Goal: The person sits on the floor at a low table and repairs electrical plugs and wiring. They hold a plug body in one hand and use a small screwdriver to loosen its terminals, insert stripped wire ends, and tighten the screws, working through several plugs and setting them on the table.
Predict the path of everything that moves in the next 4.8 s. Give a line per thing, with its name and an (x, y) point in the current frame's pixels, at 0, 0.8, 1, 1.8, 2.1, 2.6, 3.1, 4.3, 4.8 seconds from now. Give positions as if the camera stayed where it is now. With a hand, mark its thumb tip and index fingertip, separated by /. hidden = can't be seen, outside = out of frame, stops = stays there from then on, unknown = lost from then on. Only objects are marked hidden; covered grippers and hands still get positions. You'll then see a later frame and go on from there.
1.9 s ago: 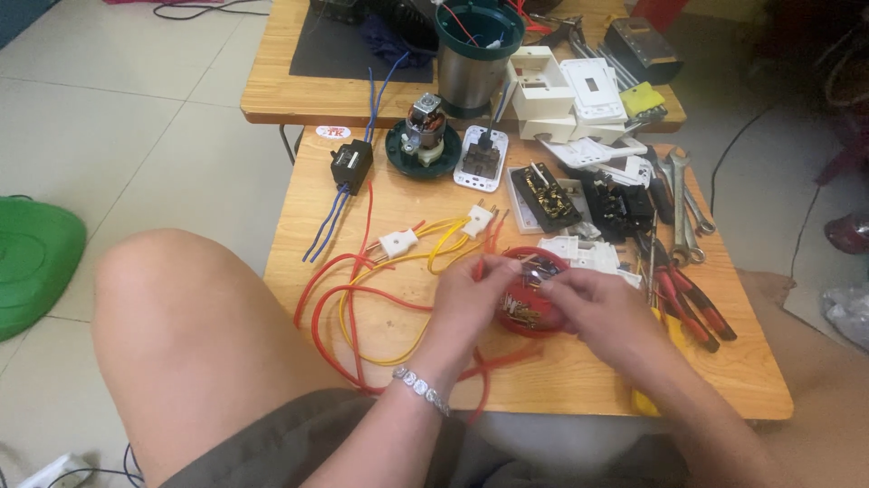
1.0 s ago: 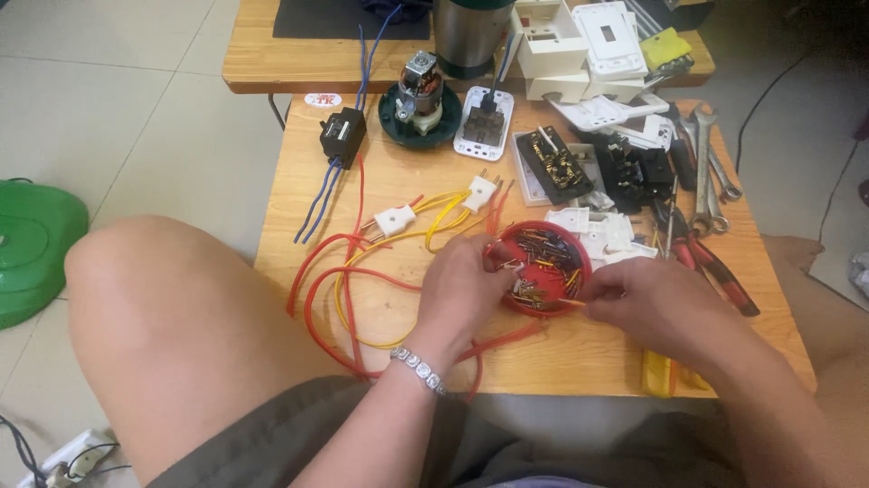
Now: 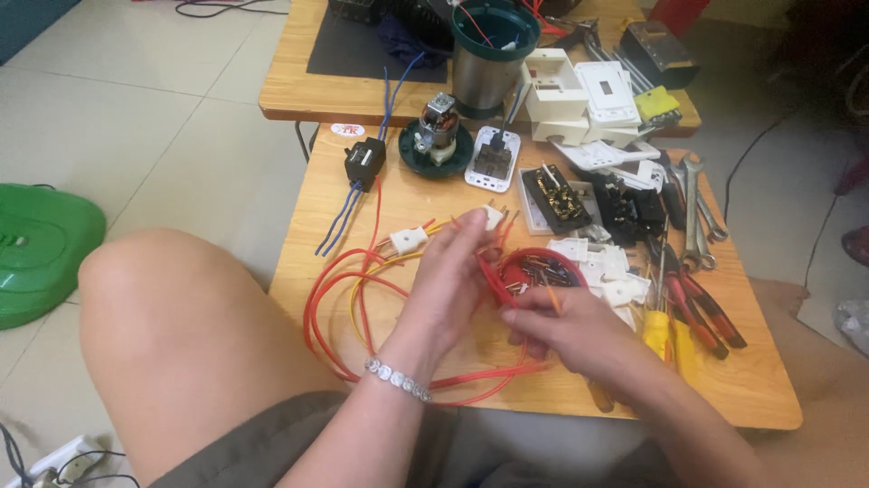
small orange screwdriver: (558, 306) (488, 337) (497, 312) (531, 275) (538, 280) (556, 292) (580, 294) (599, 358) (556, 374)
white plug with yellow cord: (490, 217) (490, 217) (490, 217) (490, 217) (490, 217) (490, 217) (480, 209) (516, 251) (519, 261)
loose red wire: (462, 377) (348, 322) (349, 323) (353, 311) (355, 310) (346, 312) (350, 319) stops
left hand: (482, 209)/(485, 212) (485, 248)/(469, 209) (467, 248)/(469, 222) (452, 275)/(435, 237) (447, 270)/(445, 241) (454, 256)/(452, 236) (462, 239)/(460, 230) (531, 278)/(517, 252) (511, 281)/(508, 259)
right hand: (511, 316)/(506, 319) (463, 270)/(450, 276) (470, 280)/(458, 254) (500, 282)/(483, 258) (505, 286)/(490, 268) (518, 291)/(503, 275) (538, 287)/(524, 267) (546, 283)/(544, 272) (552, 316)/(533, 315)

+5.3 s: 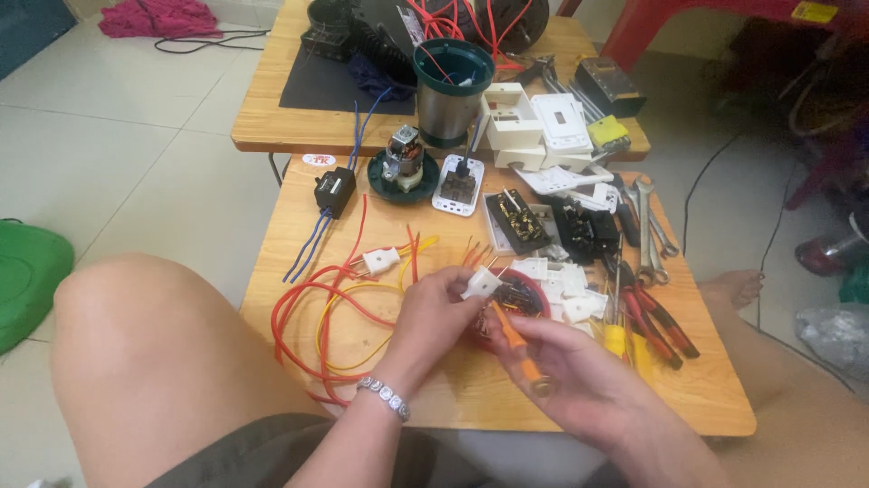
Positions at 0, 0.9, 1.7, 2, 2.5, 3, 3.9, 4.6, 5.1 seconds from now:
small orange screwdriver: (516, 343) (539, 328) (519, 307) (502, 308) (503, 306) stops
right hand: (519, 322)/(501, 314) (533, 298)/(519, 298) (529, 311)/(510, 295) (516, 323)/(503, 305) (520, 322)/(505, 305) (524, 317)/(505, 305) (525, 315)/(505, 306) (524, 318)/(505, 304) (521, 322)/(513, 305)

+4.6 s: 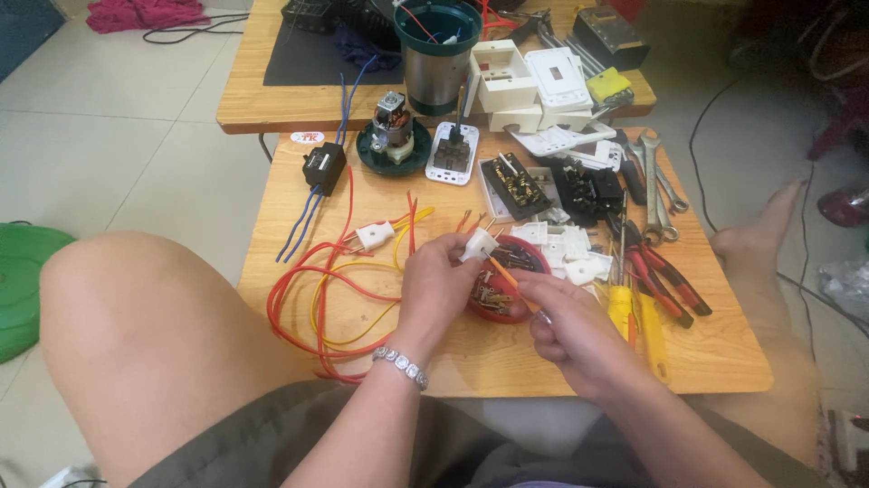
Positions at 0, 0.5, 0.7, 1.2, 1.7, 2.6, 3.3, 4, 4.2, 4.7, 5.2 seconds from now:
small orange screwdriver: (513, 282) (512, 277) (511, 276) (513, 280) (513, 279) (514, 285) (524, 300) stops
white plug with yellow cord: (479, 245) (486, 247) (486, 248) (487, 253) (487, 251) (490, 259) (495, 258) (492, 256) (494, 258) stops
left hand: (474, 264)/(472, 245) (482, 267)/(483, 249) (482, 266)/(483, 248) (482, 271)/(486, 257) (485, 259)/(480, 251) (483, 274)/(489, 259) (486, 273)/(492, 258) (483, 273)/(489, 259) (484, 276)/(492, 262) stops
right hand: (528, 287)/(508, 275) (525, 292)/(516, 275) (525, 289)/(518, 271) (524, 303)/(511, 279) (535, 298)/(516, 273) (533, 299)/(525, 288) (521, 323)/(513, 286) (532, 313)/(525, 284) (545, 300)/(530, 289) (546, 305)/(525, 294) (543, 311)/(525, 300)

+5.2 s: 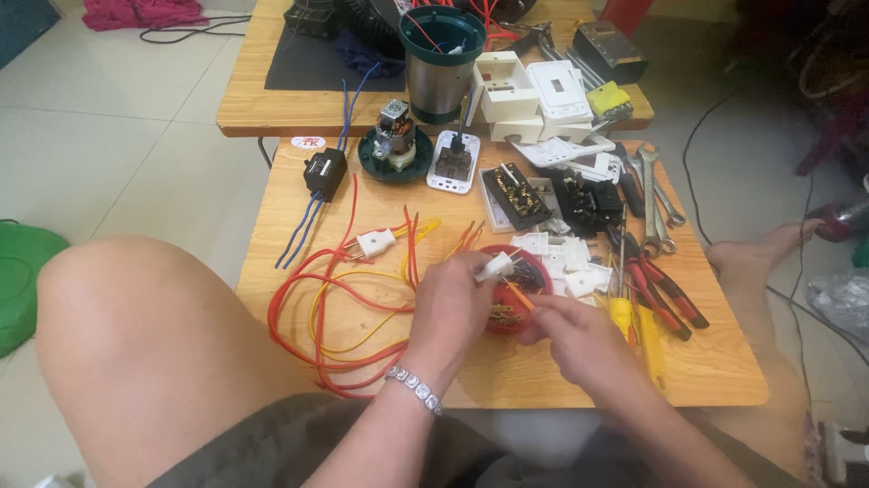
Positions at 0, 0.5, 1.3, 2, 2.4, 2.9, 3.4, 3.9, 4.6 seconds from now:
right hand: (544, 316)/(525, 304) (531, 319)/(518, 294) (545, 308)/(522, 286) (525, 317)/(522, 294) (523, 316)/(519, 297) (540, 308)/(523, 299) (541, 320)/(527, 301) (544, 321)/(527, 299) (543, 330)/(524, 310)

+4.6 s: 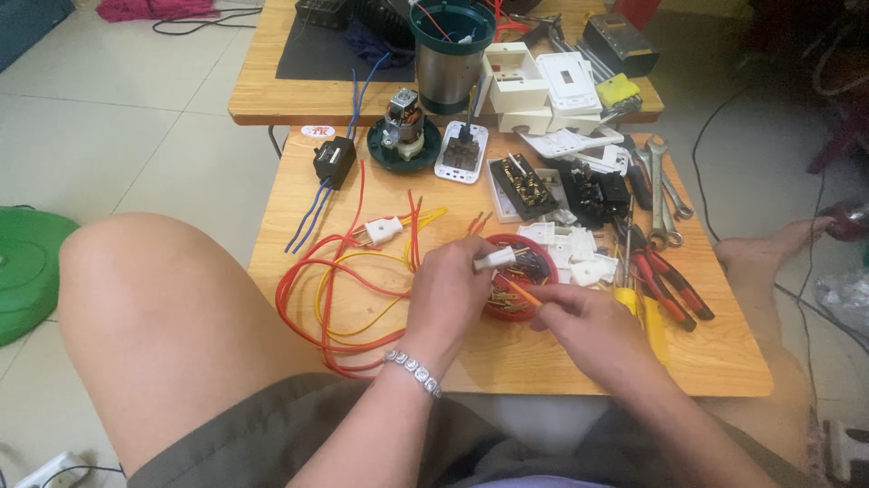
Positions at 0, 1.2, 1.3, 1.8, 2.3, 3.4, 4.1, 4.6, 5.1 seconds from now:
small orange screwdriver: (524, 293) (524, 289) (523, 293) (524, 294) (526, 290) (514, 275) stops
left hand: (485, 269)/(495, 258) (475, 270)/(495, 257) (477, 272)/(489, 256) (476, 275)/(491, 254) (482, 260)/(485, 235) (490, 262)/(492, 248) (495, 266)/(497, 250) (489, 268)/(497, 259) (487, 275)/(496, 264)
right hand: (549, 322)/(530, 302) (547, 316)/(527, 295) (543, 314)/(529, 301) (543, 311)/(530, 301) (548, 307)/(531, 294) (527, 292)/(519, 276) (524, 289)/(510, 271) (522, 292)/(506, 277) (522, 289)/(512, 288)

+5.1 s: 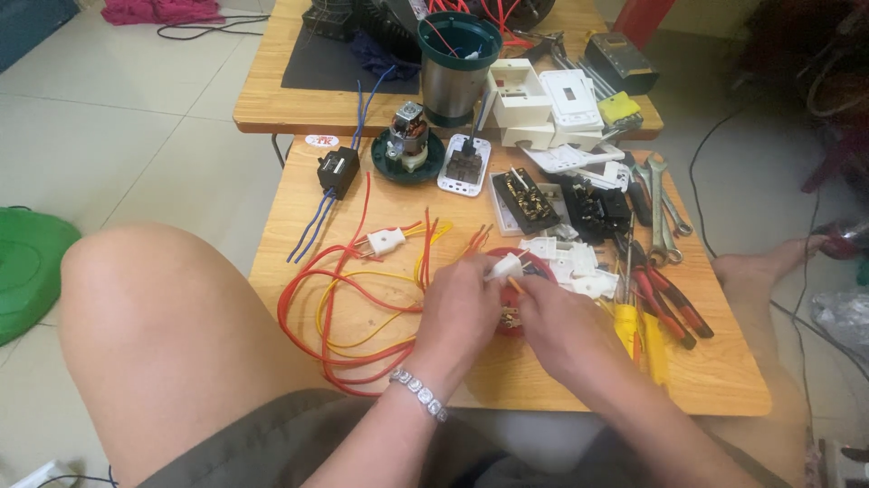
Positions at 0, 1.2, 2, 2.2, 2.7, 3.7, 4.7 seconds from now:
small orange screwdriver: (516, 286) (562, 260) (567, 269) (575, 266) (605, 256) (494, 276) (478, 254)
white plug with yellow cord: (505, 268) (508, 249) (525, 256) (511, 254) (487, 243) (476, 251) (462, 242)
white plug cover half: hidden hidden hidden (523, 270) (576, 283) (589, 288) (589, 288)
left hand: (491, 284)/(501, 273) (505, 271)/(504, 249) (517, 274)/(524, 253) (503, 258)/(509, 248) (499, 251)/(487, 240) (469, 233)/(468, 237) (462, 234)/(470, 244)
right hand: (527, 299)/(516, 298) (540, 252)/(544, 270) (529, 259)/(528, 262) (538, 263)/(541, 255) (574, 273)/(595, 258) (501, 293)/(489, 251) (501, 295)/(471, 259)

